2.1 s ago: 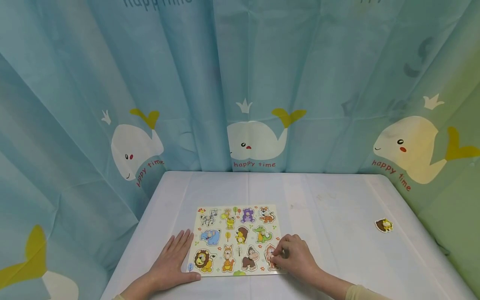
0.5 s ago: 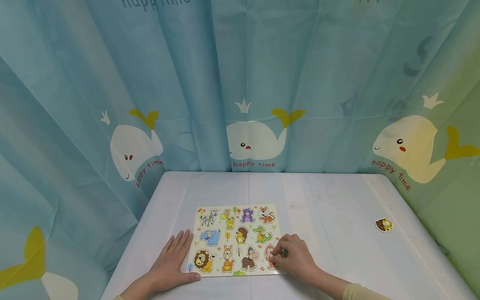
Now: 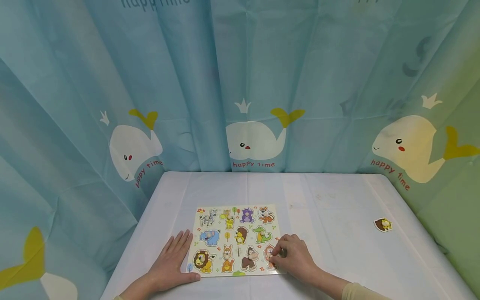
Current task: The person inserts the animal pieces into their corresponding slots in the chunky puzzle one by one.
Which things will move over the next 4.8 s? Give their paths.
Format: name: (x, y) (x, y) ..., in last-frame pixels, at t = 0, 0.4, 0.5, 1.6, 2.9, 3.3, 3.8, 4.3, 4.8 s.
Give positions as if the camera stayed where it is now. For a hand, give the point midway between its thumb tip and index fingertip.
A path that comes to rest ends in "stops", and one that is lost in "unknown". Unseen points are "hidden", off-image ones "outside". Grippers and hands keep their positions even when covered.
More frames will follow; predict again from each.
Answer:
brown and yellow hedgehog puzzle piece: (383, 225) (383, 225) (383, 225) (383, 225) hidden hidden (382, 224) (382, 224) (371, 220)
right hand: (272, 260) (271, 260) (271, 260) (273, 255) (352, 208) (379, 216) (387, 224) (389, 223) (377, 220)

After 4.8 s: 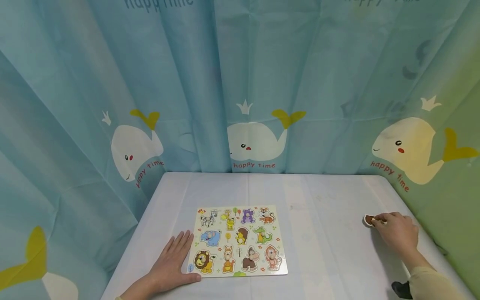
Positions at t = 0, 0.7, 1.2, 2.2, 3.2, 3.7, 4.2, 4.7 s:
brown and yellow hedgehog puzzle piece: (371, 221) (349, 219) (348, 220) (342, 220) (332, 217) (309, 213) (286, 218) (268, 224)
right hand: (377, 221) (352, 223) (352, 222) (346, 222) (336, 218) (311, 214) (287, 219) (269, 225)

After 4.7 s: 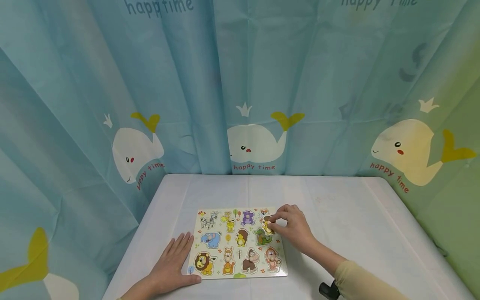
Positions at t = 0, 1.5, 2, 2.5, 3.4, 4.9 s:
brown and yellow hedgehog puzzle piece: (268, 225) (243, 238) stops
right hand: (268, 227) (245, 239) stops

